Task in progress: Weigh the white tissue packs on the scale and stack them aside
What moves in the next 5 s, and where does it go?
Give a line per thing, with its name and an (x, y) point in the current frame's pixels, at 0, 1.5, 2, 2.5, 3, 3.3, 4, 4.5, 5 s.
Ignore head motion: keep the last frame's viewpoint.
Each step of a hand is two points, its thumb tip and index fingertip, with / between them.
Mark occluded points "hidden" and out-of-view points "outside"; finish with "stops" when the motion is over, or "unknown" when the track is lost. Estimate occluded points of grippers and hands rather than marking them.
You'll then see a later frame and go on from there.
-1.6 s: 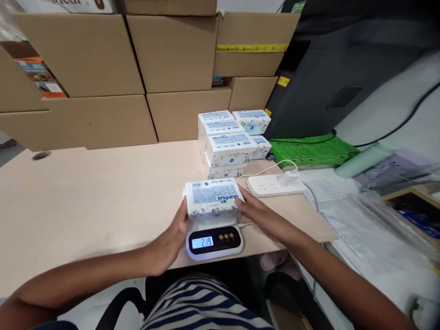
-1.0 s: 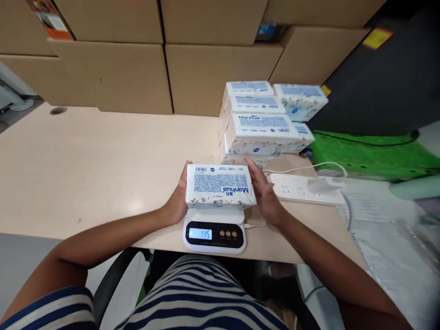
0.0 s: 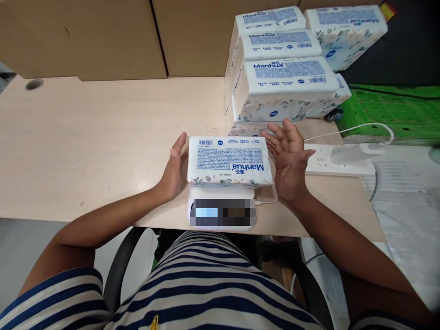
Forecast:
white Manhua tissue pack: (229, 162) (229, 162) (243, 159) (389, 24) (329, 53) (342, 56) stops
white Manhua tissue pack: (285, 89) (285, 89) (285, 89) (285, 89) (285, 89) (285, 89) (285, 89) (285, 89) (307, 71)
left hand: (171, 145)/(190, 131) (151, 137)/(175, 124) (177, 183)/(190, 139) (170, 171)/(182, 130) (166, 156)/(177, 128) (167, 153)/(179, 128) (188, 155)/(188, 139) (183, 90)/(189, 87) (234, 59)/(274, 38)
right hand: (312, 152)/(281, 115) (311, 142)/(272, 112) (264, 179)/(285, 140) (371, 54)/(410, 5) (328, 73)/(341, 33) (337, 64)/(346, 17) (231, 178)/(238, 143) (307, 116)/(335, 86) (341, 122)/(318, 65)

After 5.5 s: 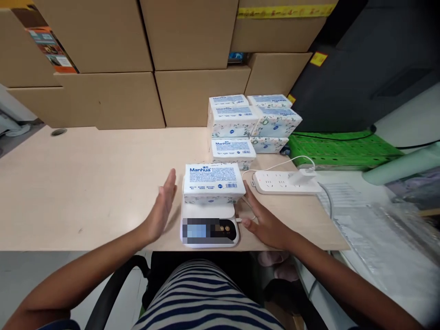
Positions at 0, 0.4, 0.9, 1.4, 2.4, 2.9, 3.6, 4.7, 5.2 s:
white Manhua tissue pack: (213, 182) (213, 182) (213, 182) (213, 182) (142, 151) (131, 138) (131, 131) stops
white Manhua tissue pack: (233, 152) (233, 152) (233, 152) (233, 152) (233, 152) (233, 152) (233, 152) (208, 174) (212, 174)
left hand: (159, 185)/(175, 166) (164, 165)/(171, 152) (163, 165)/(173, 155) (159, 166)/(165, 149) (138, 154)/(131, 139) (130, 154)/(120, 147) (136, 161)/(136, 149) (175, 173)/(196, 170) (155, 166)/(168, 155)
right hand: (242, 219)/(244, 178) (265, 171)/(287, 139) (271, 174)/(282, 146) (270, 174)/(295, 144) (154, 159)/(147, 139) (138, 144)/(135, 129) (183, 175)/(176, 158) (231, 174)/(224, 168) (274, 162)/(257, 148)

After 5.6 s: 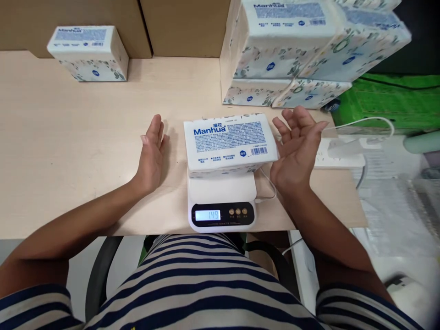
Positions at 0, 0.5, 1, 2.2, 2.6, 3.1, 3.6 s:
white Manhua tissue pack: (230, 145) (230, 145) (230, 145) (43, 34) (58, 37) (45, 9) (45, 9)
white Manhua tissue pack: (283, 39) (283, 39) (283, 39) (283, 39) (283, 39) (283, 39) (278, 13)
left hand: (139, 131)/(163, 112) (140, 131)/(165, 113) (141, 132)/(166, 114) outside outside/(2, 16) (103, 0)/outside outside
right hand: (324, 129)/(290, 101) (324, 126)/(287, 105) (321, 129)/(292, 105) (61, 40)/outside (76, 54)/outside (259, 49)/(288, 4) (300, 15)/outside

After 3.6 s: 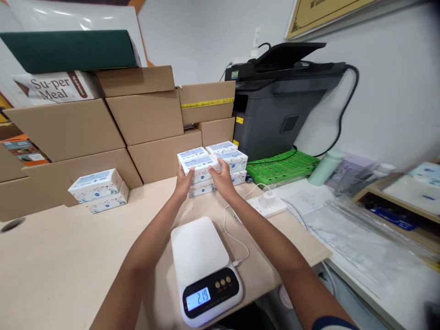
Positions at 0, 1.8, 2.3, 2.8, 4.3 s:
white Manhua tissue pack: (201, 167) (207, 235) stops
right hand: (208, 166)/(216, 158) (218, 214)/(210, 200) (219, 214)/(209, 203) (228, 203)/(216, 197) (239, 199)/(229, 190)

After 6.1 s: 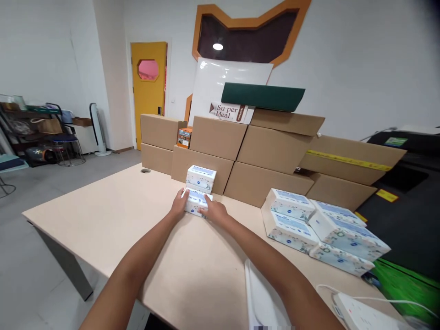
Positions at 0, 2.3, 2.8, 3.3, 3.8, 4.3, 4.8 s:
white Manhua tissue pack: (197, 202) (198, 191) stops
white Manhua tissue pack: (291, 232) (268, 222) (278, 212) (291, 267) (294, 276) (301, 276) (304, 274)
left hand: (189, 188)/(189, 191) (253, 207)/(239, 199) (253, 197)/(248, 184) (268, 244)/(269, 232) (269, 253)/(270, 238) (257, 242)/(264, 238) (255, 240)/(264, 238)

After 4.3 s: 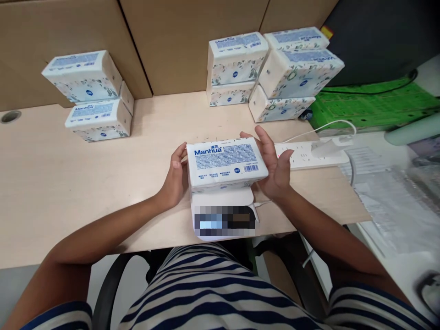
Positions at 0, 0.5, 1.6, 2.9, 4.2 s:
white Manhua tissue pack: (226, 164) (226, 163) (226, 163) (226, 163) (70, 117)
left hand: (171, 160)/(190, 144) (171, 158)/(190, 144) (171, 159)/(191, 143) (169, 159)/(187, 144) outside
right hand: (291, 150)/(252, 124) (302, 146)/(259, 122) (300, 142)/(260, 122) (303, 141)/(261, 121) (81, 124)/(92, 91)

